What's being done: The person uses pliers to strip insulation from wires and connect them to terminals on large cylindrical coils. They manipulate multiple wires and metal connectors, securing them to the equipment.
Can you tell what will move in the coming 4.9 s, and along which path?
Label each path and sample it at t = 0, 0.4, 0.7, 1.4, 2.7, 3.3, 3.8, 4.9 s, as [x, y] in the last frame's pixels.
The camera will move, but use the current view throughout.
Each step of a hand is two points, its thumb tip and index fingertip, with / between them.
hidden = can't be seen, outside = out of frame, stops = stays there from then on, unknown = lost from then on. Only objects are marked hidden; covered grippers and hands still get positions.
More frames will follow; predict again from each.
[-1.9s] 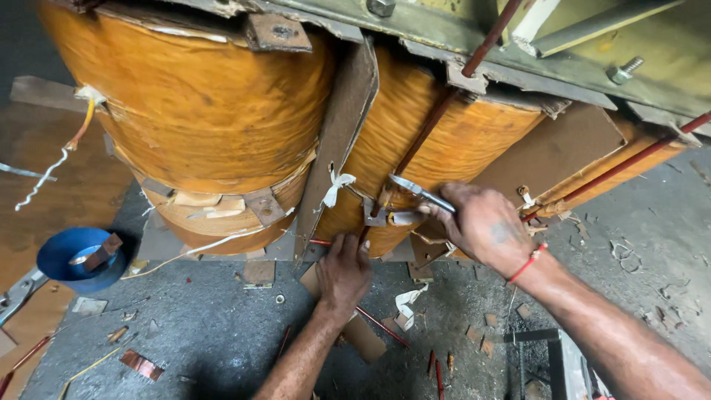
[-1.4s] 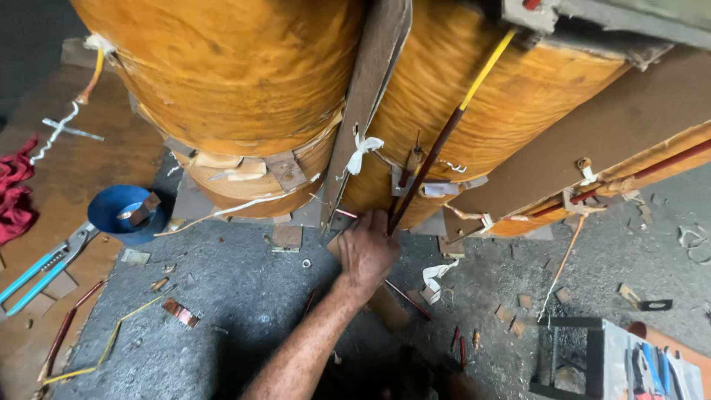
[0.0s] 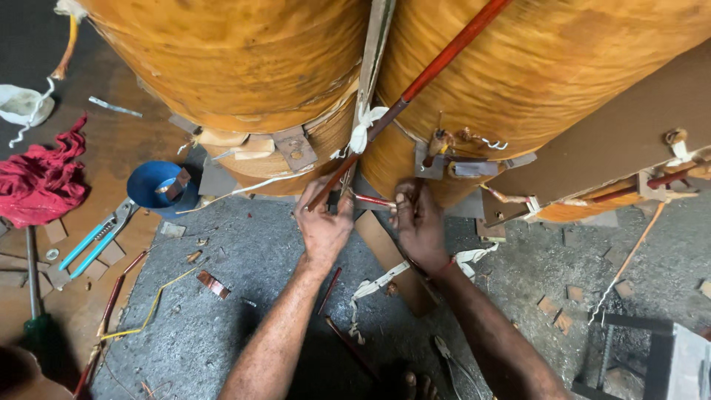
long red and yellow sleeved wire: [417, 87] [416, 82] [408, 97] [412, 94] [416, 145] hidden hidden hidden
short red insulation sleeve: [375, 201] [380, 204] [412, 247] hidden hidden hidden hidden hidden
orange lead wire with wavy white end: [461, 138] [461, 138] [461, 138] [461, 138] [461, 138] [461, 134] [457, 132] [435, 182]
left hand: [347, 188]/[333, 168] [346, 190]/[338, 178] [344, 191]/[334, 174] [408, 209]/[394, 177] [400, 198]/[399, 186] [534, 399]/[528, 390] [485, 387]/[480, 369] [440, 189]/[448, 204]
right hand: [400, 190]/[395, 187] [405, 198]/[402, 195] [422, 215]/[407, 212] [375, 199]/[379, 212] [431, 184]/[423, 154] [455, 183]/[457, 150] [430, 182]/[437, 169] [430, 238]/[437, 257]

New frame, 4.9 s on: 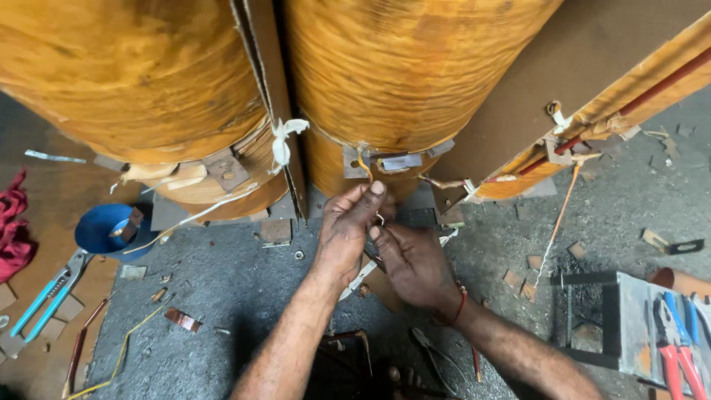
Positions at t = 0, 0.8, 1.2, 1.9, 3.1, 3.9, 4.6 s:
long red and yellow sleeved wire: hidden hidden hidden [394, 302] [327, 271] stops
orange lead wire with wavy white end: [370, 180] [370, 196] [356, 201] stops
left hand: [375, 186]/[388, 199] [376, 230]/[384, 260] [362, 251]/[362, 272] [371, 252]/[371, 267] [336, 324]/[342, 294] [443, 264]/[439, 257] [598, 198]/[590, 165]
right hand: [375, 233]/[387, 251] [429, 311]/[437, 320] [448, 360]/[457, 346] [411, 273]/[401, 272] [412, 346]/[421, 330] [410, 359]/[399, 328] [422, 341]/[421, 326]

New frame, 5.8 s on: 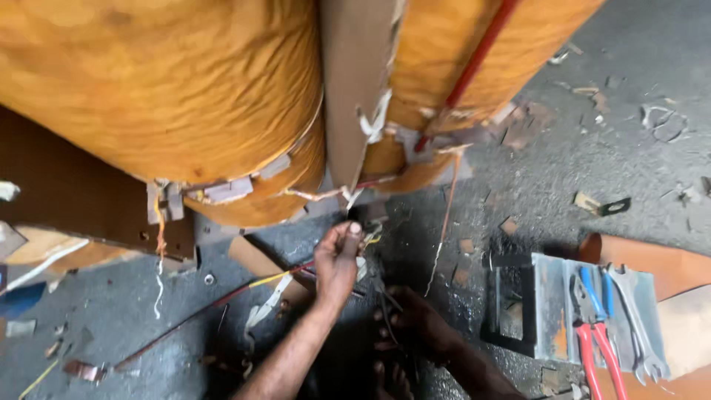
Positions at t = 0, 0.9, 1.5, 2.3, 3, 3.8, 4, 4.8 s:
dark metal cutting pliers: [387, 306] [394, 257] [393, 228] [434, 225] [418, 217] [423, 211] [413, 220] [382, 206]
white cloth tie strip: [351, 200] [353, 202] [351, 204] [351, 200] [361, 201] [350, 199] [344, 200] [332, 198]
left hand: [356, 222]/[362, 224] [350, 221]/[357, 222] [348, 219]/[360, 222] [360, 206]/[377, 210] [377, 212]/[384, 221] [373, 206]/[383, 212] [362, 201]/[368, 210] [346, 179]/[353, 181]
right hand: [381, 330]/[380, 305] [398, 275]/[396, 272] [406, 248]/[406, 248] [445, 249]/[446, 249] [431, 231]/[432, 234] [422, 232]/[435, 228] [392, 237]/[415, 251] [358, 222]/[360, 219]

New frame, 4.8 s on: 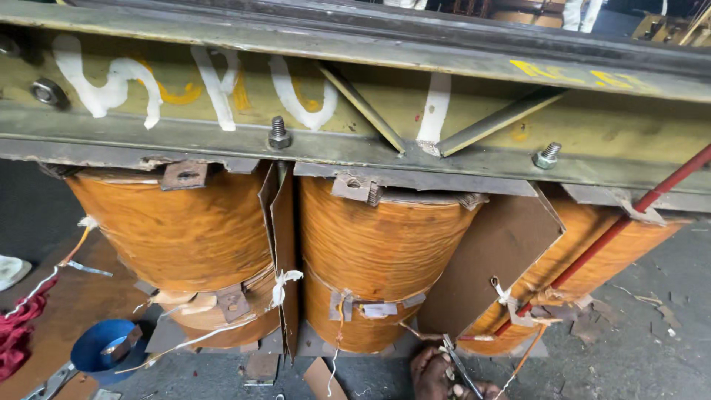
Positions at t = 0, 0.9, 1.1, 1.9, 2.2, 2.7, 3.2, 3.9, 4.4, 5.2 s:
dark metal cutting pliers: [461, 367] [463, 394] [456, 395] [456, 386] [460, 391] [440, 394] [441, 391] outside [475, 395] [462, 373]
white cloth tie strip: [447, 342] [443, 346] [444, 347] [446, 352] [448, 354] [449, 353] [448, 354] outside stops
left hand: [452, 330]/[456, 333] [454, 341]/[455, 338] [455, 345]/[455, 340] [453, 346]/[459, 342] [452, 350]/[456, 341] [450, 351]/[454, 341] [443, 344]/[448, 339] [418, 339]/[421, 331] [429, 333]/[430, 326] [424, 337]/[425, 335]
right hand: [438, 377]/[437, 375] [442, 393]/[440, 390] outside outside outside [447, 388]/outside [418, 395]/outside outside outside [450, 386]/[444, 392]

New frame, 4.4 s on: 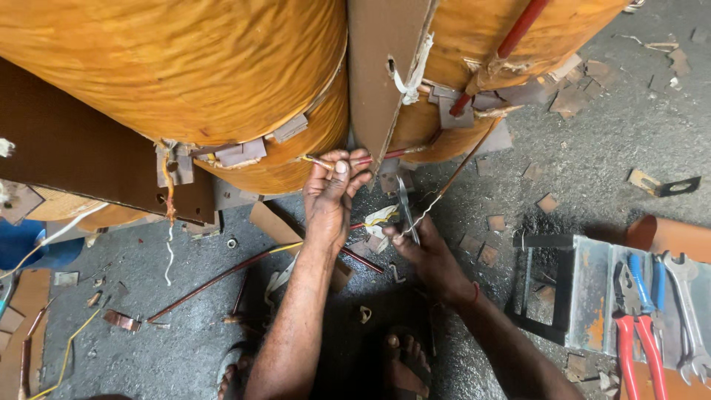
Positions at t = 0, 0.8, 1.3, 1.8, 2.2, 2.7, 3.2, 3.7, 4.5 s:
dark metal cutting pliers: [405, 209] [394, 190] [399, 192] [405, 191] [408, 220] [410, 166] [409, 215] [384, 255] [353, 311]
taped lead wire with red sleeve: [337, 166] [340, 167] [342, 167] [341, 166] [341, 167] [338, 182] [310, 183] [316, 195] [310, 171]
left hand: [344, 153]/[348, 142] [345, 156]/[349, 153] [345, 162]/[350, 158] [337, 159]/[347, 155] [332, 161]/[341, 158] [317, 164]/[331, 167] [301, 188]/[326, 185] [304, 197]/[321, 178] [311, 173]/[320, 195]
right hand: [384, 231]/[389, 227] [383, 202]/[379, 209] [384, 203]/[386, 209] [383, 198]/[386, 207] [382, 222]/[391, 222] [384, 154]/[401, 147] [383, 218]/[395, 216] [377, 274]/[388, 271] [310, 176]/[307, 210]

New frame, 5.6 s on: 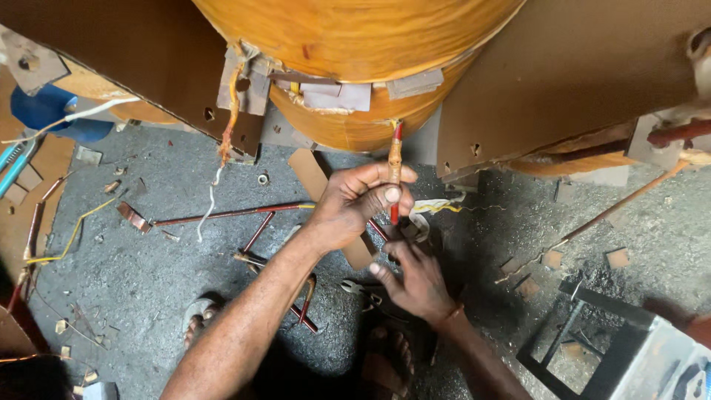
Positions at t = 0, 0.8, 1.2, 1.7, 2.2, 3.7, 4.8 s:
dark metal cutting pliers: [367, 293] [367, 293] [398, 304] [409, 263] [437, 229] [402, 211] [405, 197]
left hand: [402, 192]/[417, 174] [423, 157]/[435, 160] [413, 199]/[426, 161] [399, 246]/[403, 221] [384, 197]/[374, 163] [384, 194]/[385, 167] [385, 189]/[394, 164]
right hand: [371, 266]/[382, 254] [368, 314]/[384, 308] [395, 330]/[399, 322] [421, 279]/[394, 266] [413, 243]/[431, 239] [397, 237]/[411, 219] [420, 226]/[434, 219]

